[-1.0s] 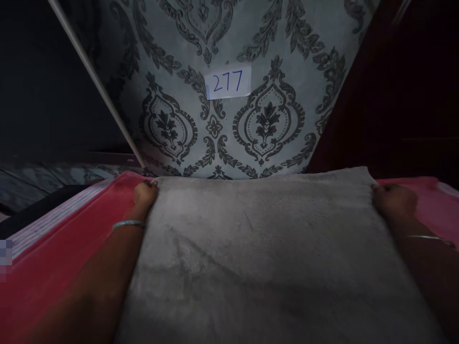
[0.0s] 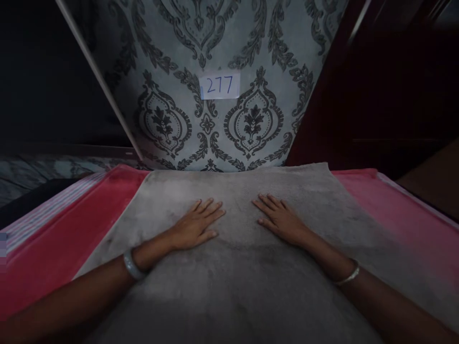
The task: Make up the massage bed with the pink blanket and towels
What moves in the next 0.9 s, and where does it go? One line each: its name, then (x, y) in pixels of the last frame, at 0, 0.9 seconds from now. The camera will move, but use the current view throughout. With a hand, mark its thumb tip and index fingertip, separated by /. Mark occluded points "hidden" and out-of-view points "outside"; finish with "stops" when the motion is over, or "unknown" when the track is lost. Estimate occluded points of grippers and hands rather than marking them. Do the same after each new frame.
grey plush towel: (240, 234) (243, 282)
left hand: (215, 226)/(221, 206) (68, 311)/(78, 284)
right hand: (258, 216)/(254, 200) outside

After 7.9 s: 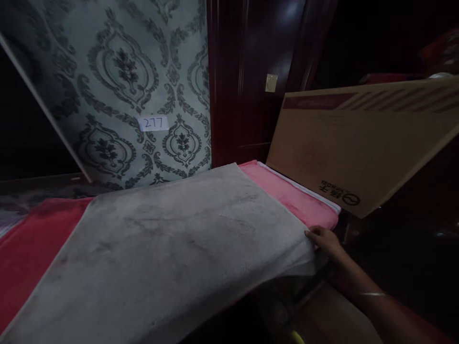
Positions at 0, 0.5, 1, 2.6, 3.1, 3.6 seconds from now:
grey plush towel: (176, 234) (183, 217) (183, 217) (183, 217) (187, 232) (186, 232)
right hand: (305, 230)/(307, 234) (248, 199)/(247, 191) (227, 190)/(227, 184) (213, 206)/(211, 199) (274, 206)/(279, 203) (282, 207)/(283, 204)

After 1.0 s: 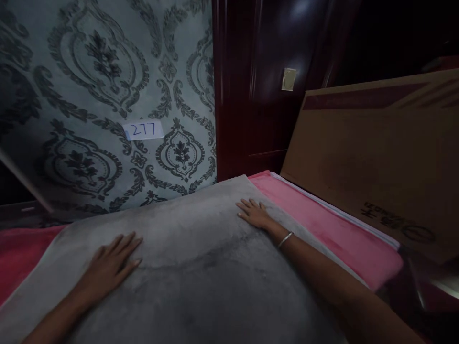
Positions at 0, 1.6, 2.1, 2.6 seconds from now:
grey plush towel: (183, 256) (183, 256) (183, 299) (181, 308)
left hand: (134, 261)/(138, 236) (115, 279)/(120, 257) outside outside
right hand: (238, 212)/(237, 203) (221, 238)/(218, 225) (305, 239)/(309, 232) (320, 244)/(319, 237)

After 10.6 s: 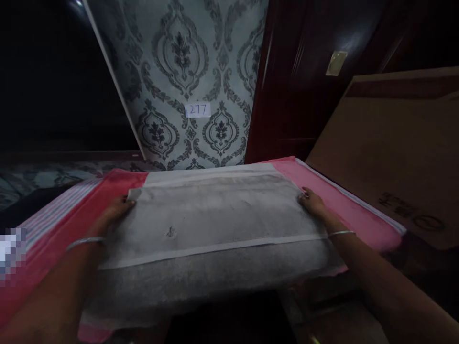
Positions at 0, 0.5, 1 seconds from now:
left hand: (134, 200)/(133, 198) (124, 222)/(122, 219) (115, 242)/(107, 235)
right hand: (300, 194)/(300, 186) (318, 220)/(316, 211) (324, 222)/(327, 221)

